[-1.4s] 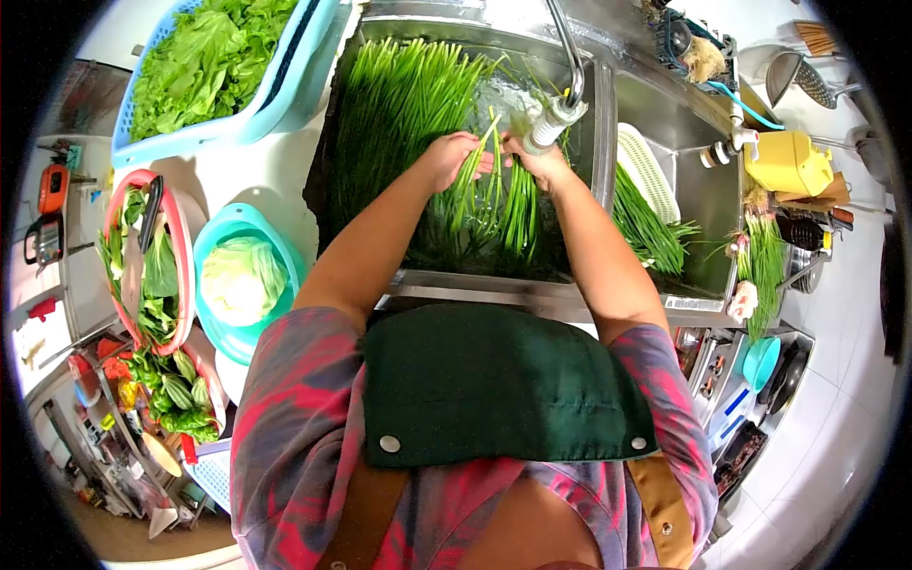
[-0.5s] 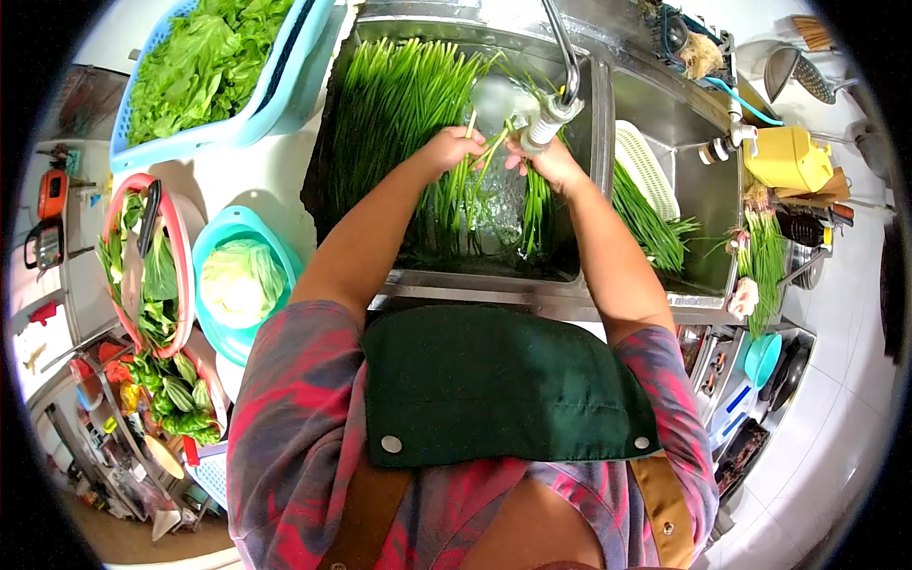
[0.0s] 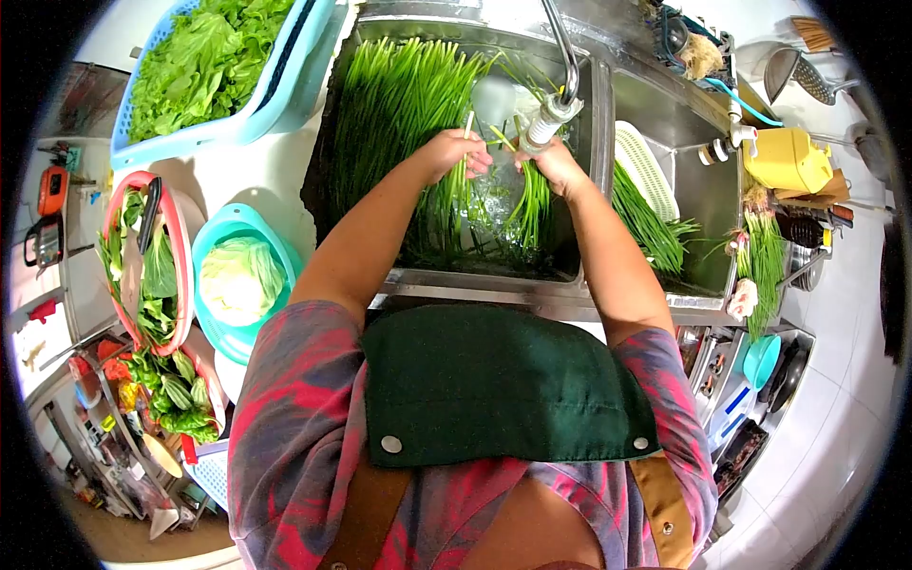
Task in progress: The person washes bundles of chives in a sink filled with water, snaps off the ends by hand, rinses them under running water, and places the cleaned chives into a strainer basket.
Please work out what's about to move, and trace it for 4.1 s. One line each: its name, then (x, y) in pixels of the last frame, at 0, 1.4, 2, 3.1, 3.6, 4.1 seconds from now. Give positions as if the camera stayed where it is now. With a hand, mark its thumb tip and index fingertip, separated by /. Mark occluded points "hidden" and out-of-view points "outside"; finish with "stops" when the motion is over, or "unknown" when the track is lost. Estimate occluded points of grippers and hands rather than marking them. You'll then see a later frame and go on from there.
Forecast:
left hand: (484, 145)/(487, 151) (498, 157)/(498, 152) (493, 158)/(493, 156) (497, 153)/(497, 157) (498, 154)/(499, 158) (503, 166)/(506, 148)
right hand: (518, 147)/(509, 145) (508, 155)/(510, 147) (504, 163)/(503, 155) (518, 169)/(513, 158) (517, 171)/(512, 161) (505, 162)/(505, 154)

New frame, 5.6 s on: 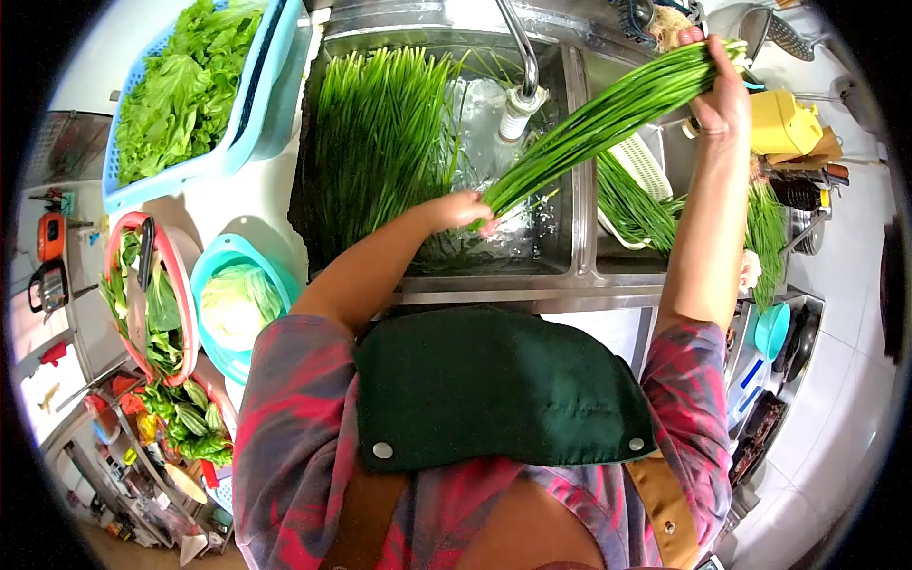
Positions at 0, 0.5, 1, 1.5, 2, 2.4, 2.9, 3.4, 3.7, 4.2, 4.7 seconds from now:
bundle of long green chives: (598, 124) (522, 172) (482, 174) (498, 177) (658, 97) (739, 148) (632, 183) hidden hidden hidden hidden
handful of chive scraps: hidden hidden hidden hidden hidden hidden hidden hidden hidden (488, 255) (540, 172)
left hand: (489, 220)/(496, 222) (525, 154)/(519, 128) (498, 192)/(501, 187) (507, 97)/(518, 119) (511, 181)/(515, 186) (463, 186)/(465, 188) (427, 180)/(431, 175) (386, 151)/(391, 139) (412, 133)/(398, 127) (391, 155)/(388, 154) (424, 160)/(405, 160)
right hand: (714, 39)/(693, 31) (535, 98)/(526, 105) (481, 106)/(473, 115) (489, 126)/(488, 122) (735, 48)/(733, 48) (728, 153)/(733, 133) (624, 144)/(635, 120) (493, 95)/(512, 83) (483, 171)/(475, 156) (505, 267)/(501, 253) (531, 133)/(530, 148)

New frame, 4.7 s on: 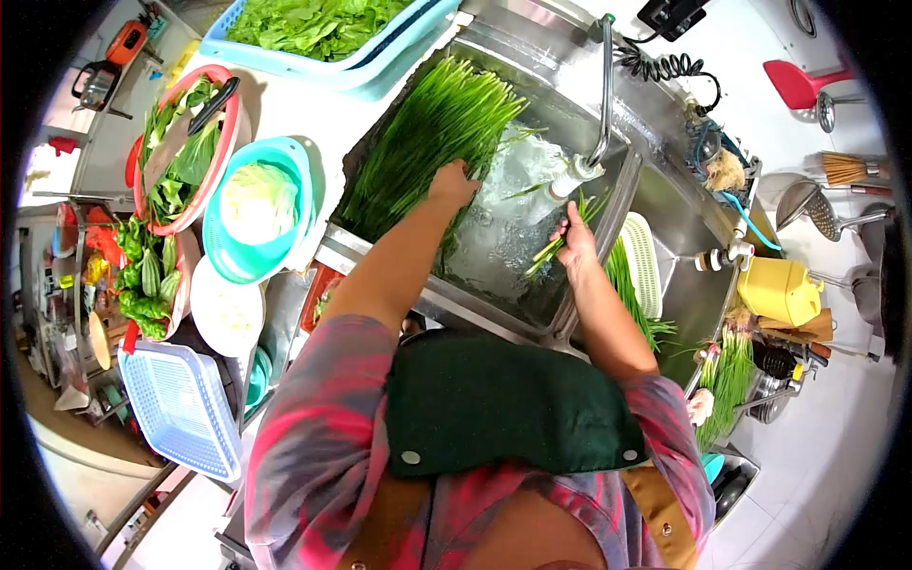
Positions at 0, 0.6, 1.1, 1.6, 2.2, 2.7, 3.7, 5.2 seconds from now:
handful of chive scraps: (563, 238) (519, 167) (540, 181) (531, 172) (546, 230) (574, 244) (521, 120) (323, 306)
left hand: (477, 179)/(461, 171) (426, 182)/(418, 185) (508, 189)/(509, 188) (495, 167)/(496, 164) (532, 232)/(530, 229) (528, 248)/(525, 248) (538, 99)/(542, 118) (326, 341)/(317, 335)
right hand: (571, 204)/(565, 215) (522, 142)/(520, 143) (534, 171)/(533, 171) (523, 163)/(518, 166) (540, 245)/(537, 244) (564, 254)/(561, 254) (496, 193)/(504, 163) (519, 191)/(521, 193)

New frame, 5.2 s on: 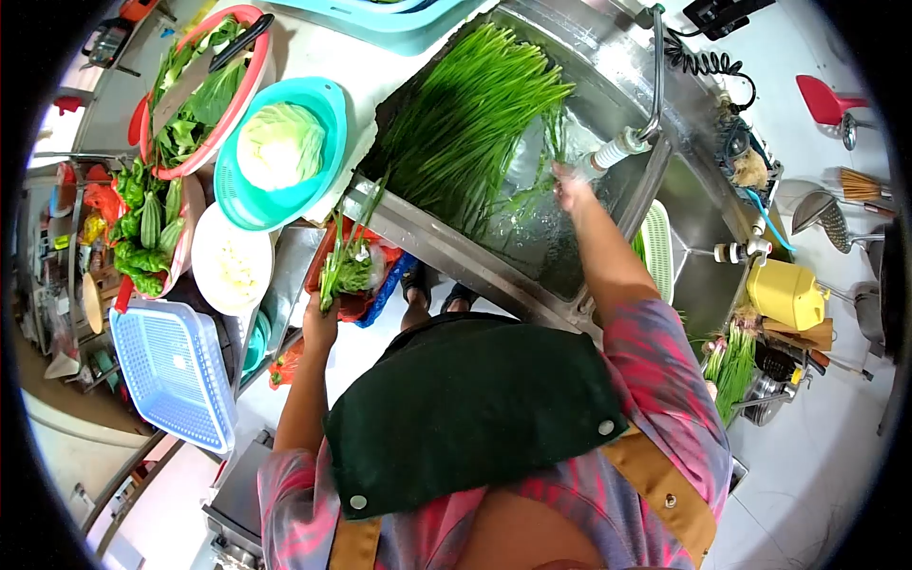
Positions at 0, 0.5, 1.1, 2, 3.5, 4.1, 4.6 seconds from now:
handful of chive scraps: (338, 264) (356, 265) (353, 273) stops
few loose chive strands: (550, 160) (562, 204) (560, 204) (628, 281) (328, 278) (343, 261) (355, 265)
left hand: (339, 301)/(329, 295) (362, 271)/(343, 252) (374, 296)/(367, 291) (544, 160)/(558, 141) (292, 305)/(288, 302) (331, 286)/(334, 278) (327, 292)/(321, 292)
right hand: (551, 162)/(552, 164) (578, 193)/(576, 192) (559, 196)/(554, 200) (649, 287)/(645, 291) (453, 198)/(442, 191) (370, 223)/(368, 223) (484, 195)/(479, 187)

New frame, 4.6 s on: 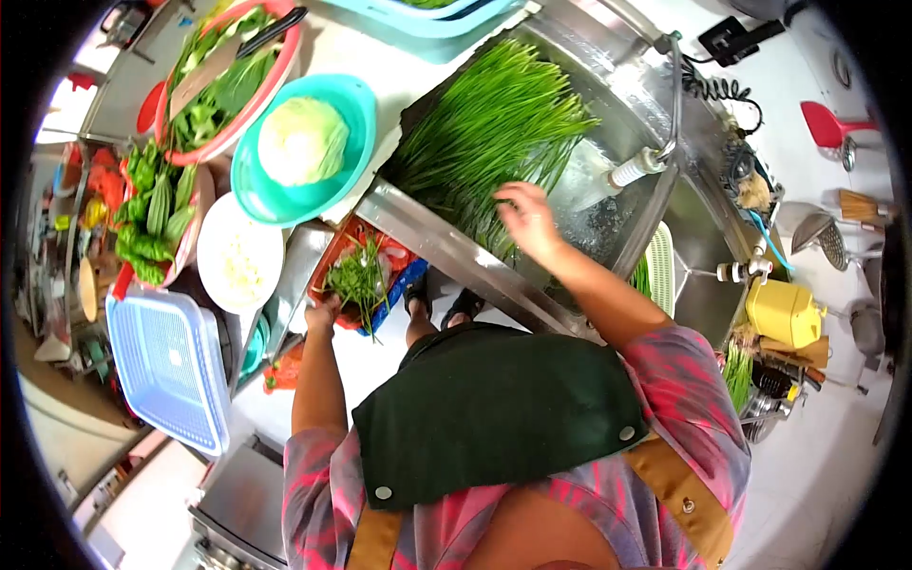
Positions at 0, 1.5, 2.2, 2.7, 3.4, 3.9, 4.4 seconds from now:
small bundle of green chives: hidden (607, 229) (558, 187) (520, 153) (543, 186) stops
left hand: (334, 296)/(328, 297) (596, 176)/(599, 163) (578, 161)/(578, 167) (546, 146)/(539, 136) (573, 178)/(570, 175) (573, 177)/(577, 184) (572, 169)/(571, 170)
right hand: (504, 206)/(501, 198) (626, 211)/(620, 208) (556, 194)/(560, 190) (654, 206)/(647, 207) (583, 184)/(580, 186) (585, 180)/(579, 181) (579, 176)/(576, 179)

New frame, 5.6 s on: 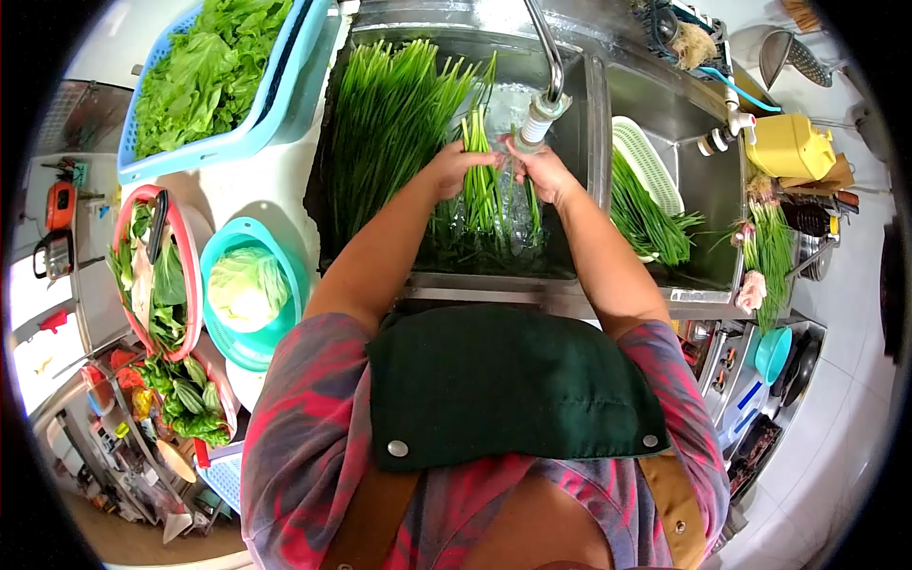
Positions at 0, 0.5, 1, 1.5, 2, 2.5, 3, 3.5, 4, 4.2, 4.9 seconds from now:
small bundle of green chives: (480, 182) (475, 182) (474, 184) (475, 184) (478, 186) (470, 186) (510, 200) (480, 178) (468, 180) stops
left hand: (491, 161)/(494, 150) (492, 157)/(492, 152) (492, 152)/(493, 154) (491, 171)/(490, 160) (494, 173)/(498, 164) (491, 167)/(491, 165) (527, 188)/(516, 183) (503, 147)/(494, 148) (489, 148)/(491, 143) (489, 156)/(490, 150) (496, 157)/(495, 163)
right hand: (508, 143)/(505, 146) (497, 152)/(502, 146) (502, 157)/(498, 158) (499, 159)/(501, 156) (500, 152)/(500, 148) (505, 168)/(503, 165) (518, 151)/(516, 150) (505, 158)/(508, 149) (502, 150)/(499, 152) (507, 142)/(508, 138) (508, 155)/(504, 155)

